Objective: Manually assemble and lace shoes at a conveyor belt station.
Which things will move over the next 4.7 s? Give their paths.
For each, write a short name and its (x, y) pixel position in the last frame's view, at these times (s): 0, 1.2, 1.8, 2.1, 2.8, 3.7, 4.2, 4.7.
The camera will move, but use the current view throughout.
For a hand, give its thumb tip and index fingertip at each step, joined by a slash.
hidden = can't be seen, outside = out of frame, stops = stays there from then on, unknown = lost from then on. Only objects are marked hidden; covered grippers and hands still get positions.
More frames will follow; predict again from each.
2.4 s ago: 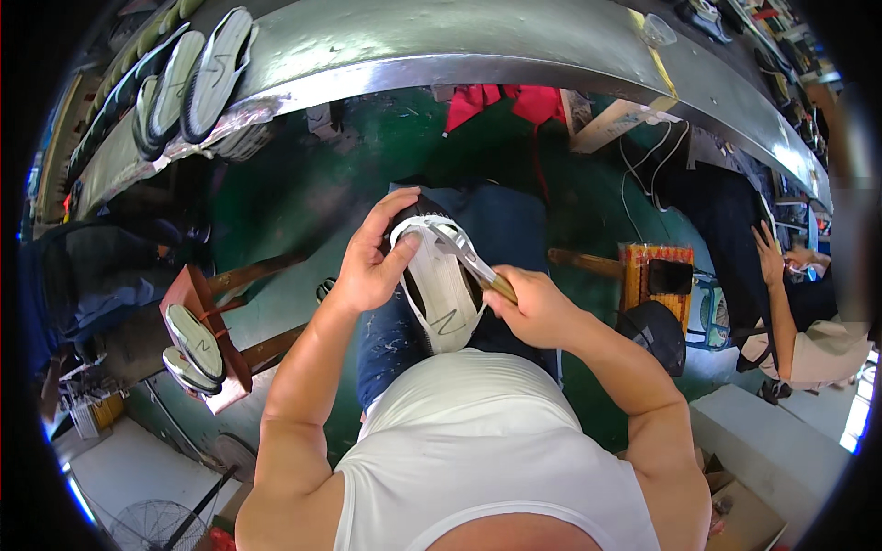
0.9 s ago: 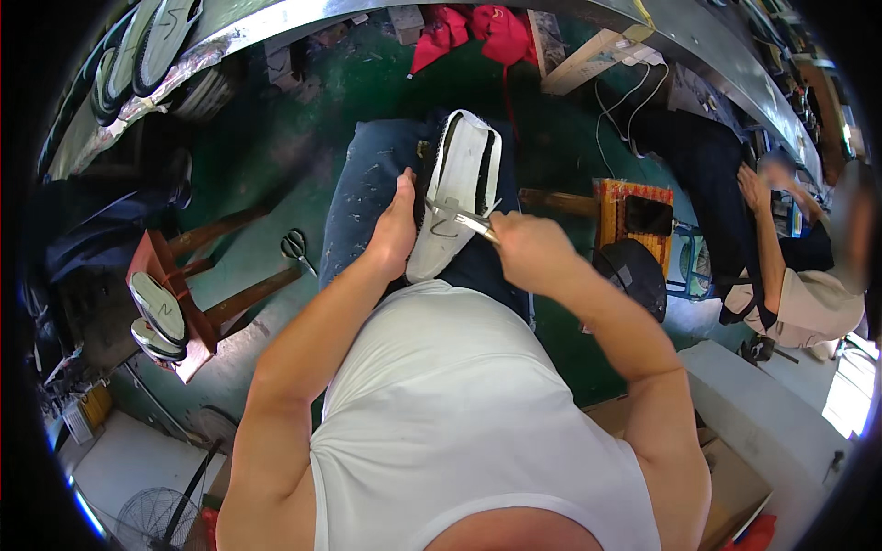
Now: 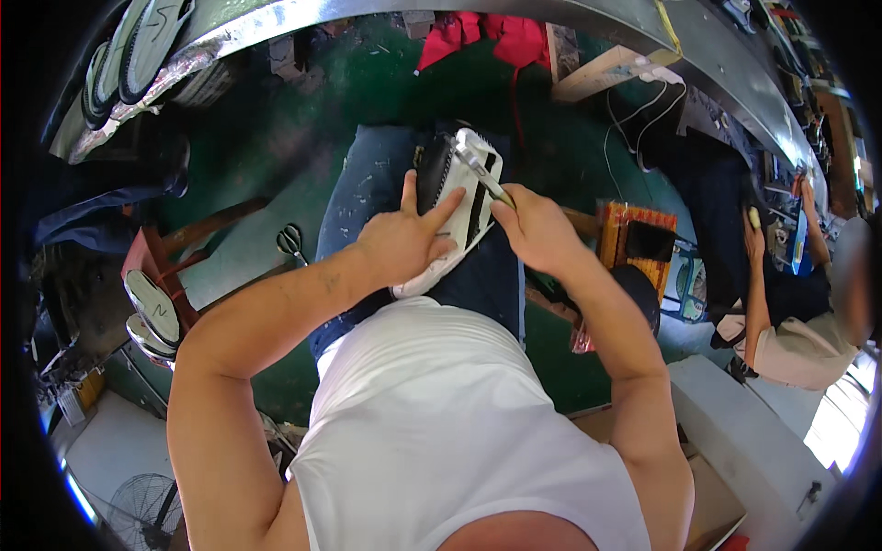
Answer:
metal lasting pliers with brass-coloured handles: (487, 179) (480, 238) (481, 248) (474, 238) (471, 221) (470, 207) (483, 239) (496, 235)
black shoe with white insole: (449, 209) (434, 205) (448, 226) (444, 222) (445, 213) (445, 217) (442, 217) outside
left hand: (447, 250)/(451, 192) (411, 246)/(400, 220) (419, 261)/(418, 226) (409, 219)/(407, 197) (427, 224)/(425, 172) (437, 243)/(398, 191) (431, 203)/(410, 173) unknown
right hand: (495, 205)/(504, 198) (500, 276)/(487, 236) (502, 287)/(498, 258) (489, 264)/(501, 253) (465, 244)/(466, 246) (474, 226)/(499, 233) (490, 261)/(495, 274) (505, 234)/(490, 260)

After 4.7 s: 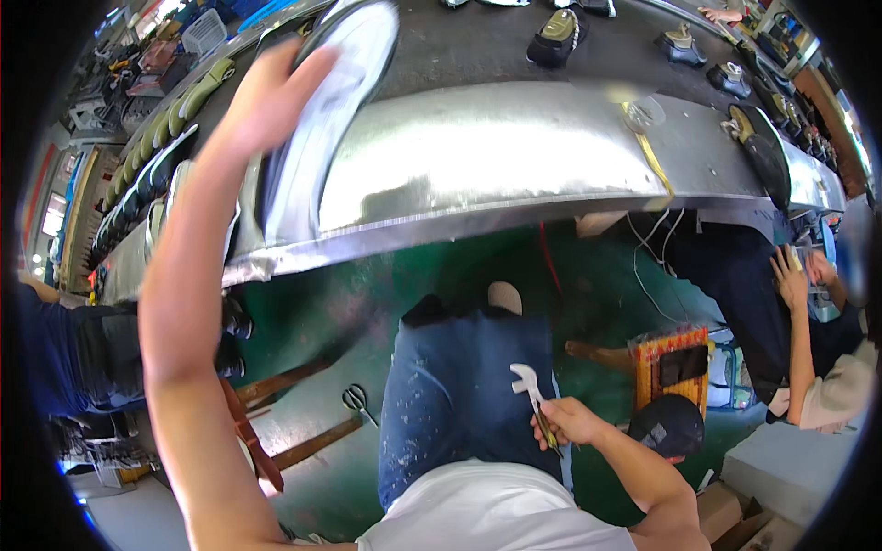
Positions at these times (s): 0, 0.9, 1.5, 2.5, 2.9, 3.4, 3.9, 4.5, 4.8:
metal lasting pliers with brass-coloured handles: (536, 402) (534, 396) (533, 392) (503, 418) (507, 421) (498, 411) (510, 391) (516, 404) (499, 404)
black shoe with white insole: (324, 117) (263, 87) (223, 69) hidden hidden hidden hidden hidden hidden
black shoe with white insole: hidden (339, 18) (339, 242) (462, 421) (455, 422) (458, 420) (465, 408) (475, 384) (483, 398)
left hand: (329, 51)/(321, 69) (336, 27)/(315, 34) (334, 326)/(323, 282) (448, 383)/(449, 340) (438, 390)/(436, 346) (444, 388)/(442, 350) (454, 355)/(454, 332) (463, 414)/(456, 369) (453, 413)/(454, 379)
right hand: (543, 402)/(533, 424) (527, 408)/(517, 425) (539, 391)/(528, 414) (501, 456)/(497, 446) (514, 459)/(507, 451) (501, 445)/(496, 432) (531, 424)/(534, 415) (534, 432)/(535, 421) (536, 427)/(535, 410)

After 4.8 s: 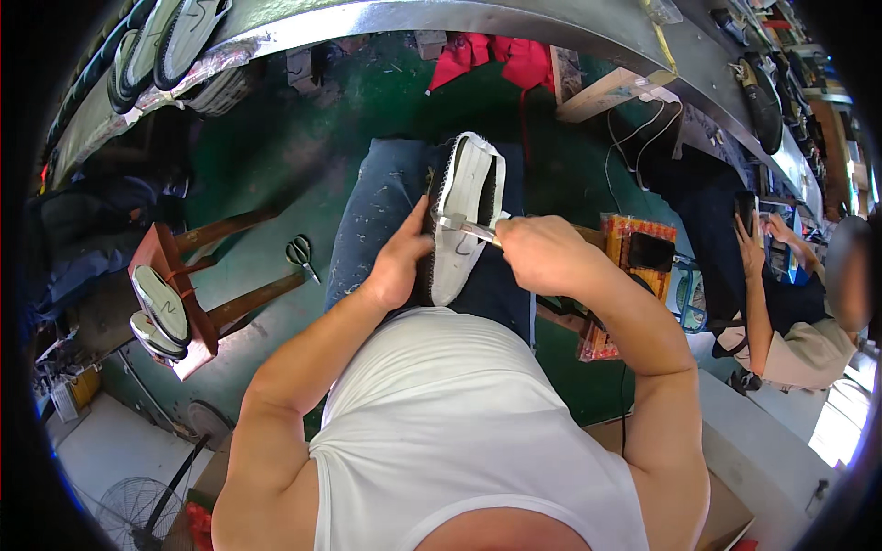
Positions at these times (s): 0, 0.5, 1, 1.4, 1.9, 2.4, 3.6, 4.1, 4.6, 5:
metal lasting pliers with brass-coloured handles: (477, 230) (481, 199) (508, 184) (544, 214) (485, 235) (495, 215) (485, 196) (509, 222) (513, 217) (510, 211)
black shoe with white insole: (462, 218) (460, 211) (452, 200) (428, 188) (466, 221) (460, 221) (462, 222) outside hidden hidden
black shoe with white insole: (190, 34) (190, 34) (190, 34) (190, 34) (190, 34) (190, 34) (190, 34) (190, 34) (190, 34) (259, 92)
left hand: (428, 228)/(430, 197) (439, 216)/(435, 178) (454, 270)/(407, 196) (435, 188)/(413, 107) (432, 244)/(428, 245) (454, 232)/(437, 189) (450, 270)/(436, 209) outside unknown
right hand: (514, 261)/(514, 243) (504, 230)/(507, 217) (509, 205)/(514, 219) (536, 236)/(528, 237) (510, 271)/(518, 267) (519, 229)/(522, 205) (498, 219)/(517, 224) (512, 227)/(500, 246) (521, 218)/(506, 243) (504, 241)/(497, 233)

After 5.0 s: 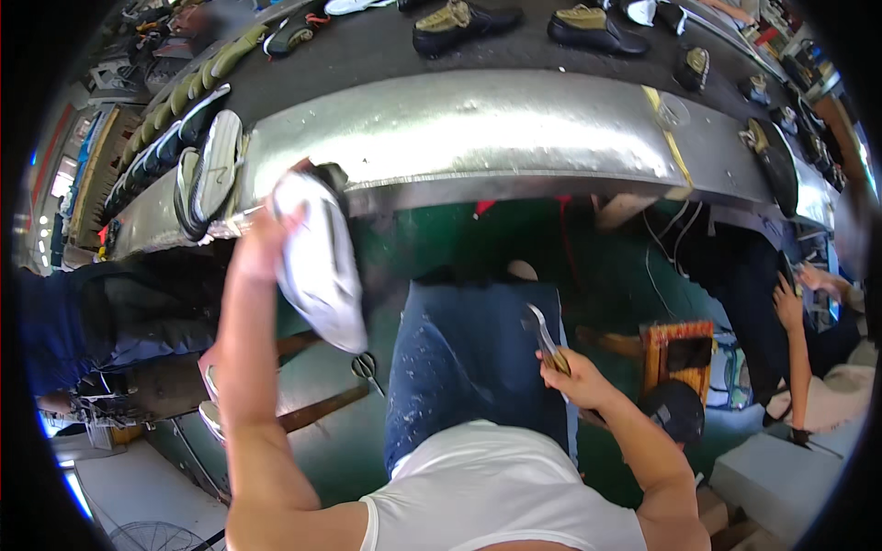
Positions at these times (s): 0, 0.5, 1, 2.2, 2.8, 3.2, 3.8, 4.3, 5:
metal lasting pliers with brass-coloured handles: (549, 343) (520, 370) (515, 368) (537, 334) (510, 381) (531, 333) (575, 325) (574, 341) (526, 373)
black shoe with white insole: (318, 259) (480, 369) (475, 366) (484, 350) (500, 345) (504, 348) (496, 338) (476, 363) (503, 358)
left hand: (309, 205)/(310, 163) (467, 324)/(470, 295) (458, 321)/(458, 293) (460, 369)/(459, 329) (451, 337)/(461, 333) (493, 356)/(486, 320) (463, 405)/(455, 340) (522, 301)/(510, 279) (479, 363)/(471, 339)
right hand: (544, 371)/(538, 363) (515, 411)/(506, 395) (511, 404)/(500, 392) (541, 367)/(549, 366) (526, 398)/(529, 390) (553, 356)/(558, 345) (573, 342)/(565, 349) (565, 370)/(562, 360) (548, 391)/(554, 381)

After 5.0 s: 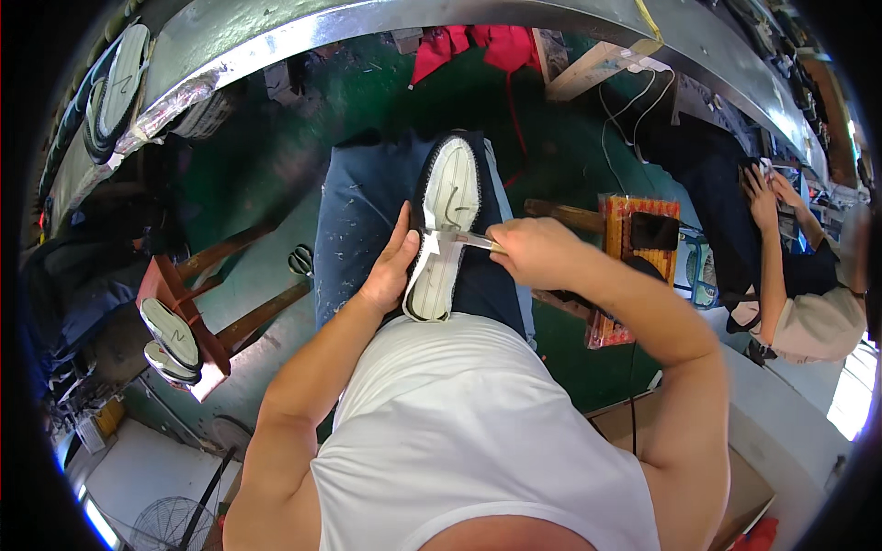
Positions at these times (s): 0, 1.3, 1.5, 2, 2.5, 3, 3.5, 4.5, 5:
metal lasting pliers with brass-coloured handles: (471, 240) (474, 214) (492, 209) (470, 172) (484, 236) (487, 251) (516, 214) (519, 182) (502, 213)
black shoe with white insole: (445, 227) (450, 213) (452, 213) (449, 219) (440, 228) (441, 220) outside hidden hidden
black shoe with white insole: (121, 80) (121, 80) (121, 80) (121, 80) (121, 80) (121, 80) (121, 80) (128, 81) (415, 228)
left hand: (415, 229)/(408, 206) (432, 222)/(432, 174) (439, 223)/(445, 180) (439, 235)/(447, 191) (440, 255)/(402, 200) (435, 165)/(416, 173) unknown
right hand: (498, 261)/(506, 250) (469, 238)/(475, 242) (504, 234)/(504, 247) (476, 188)/(502, 189) (489, 262)/(504, 269) (487, 262)/(490, 278) (506, 234)/(510, 249) (509, 204)/(514, 205) (505, 256)/(496, 233)

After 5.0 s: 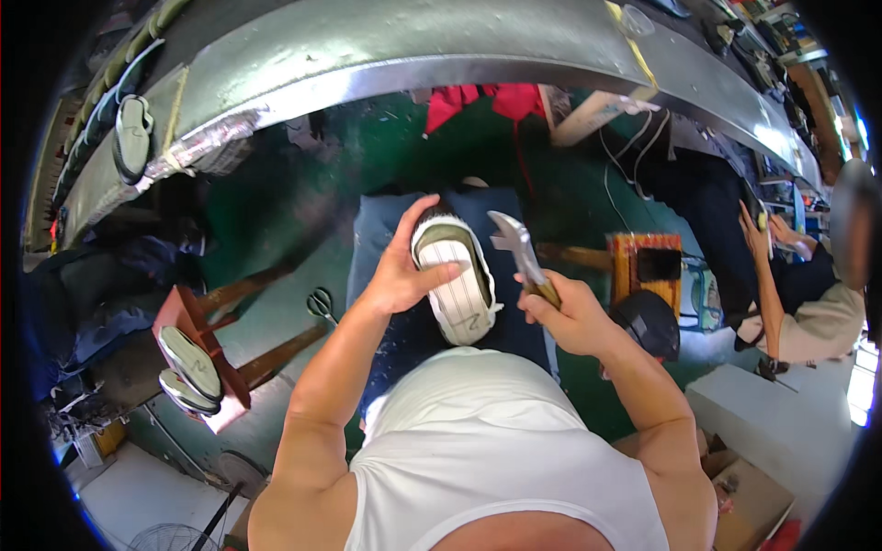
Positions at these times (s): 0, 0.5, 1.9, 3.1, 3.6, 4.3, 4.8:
metal lasting pliers with brass-coloured handles: (528, 262) (513, 274) (501, 284) (487, 209) (531, 225) (511, 295) (485, 286)
black shoe with white insole: (453, 275) (471, 280) (464, 259) (470, 255) (446, 243) (467, 273) (473, 266)
left hand: (460, 269)/(434, 196) (461, 242)/(453, 197) (451, 307)/(434, 250) (469, 275)/(464, 233) (411, 284)/(397, 221) (449, 274)/(437, 262) (453, 263)/(440, 239)
right hand: (531, 299)/(522, 280) (524, 307)/(506, 309) (528, 306)/(519, 281) (495, 225)/(506, 219) (507, 253)/(527, 242) (528, 322)/(526, 307) (490, 313)/(500, 305)

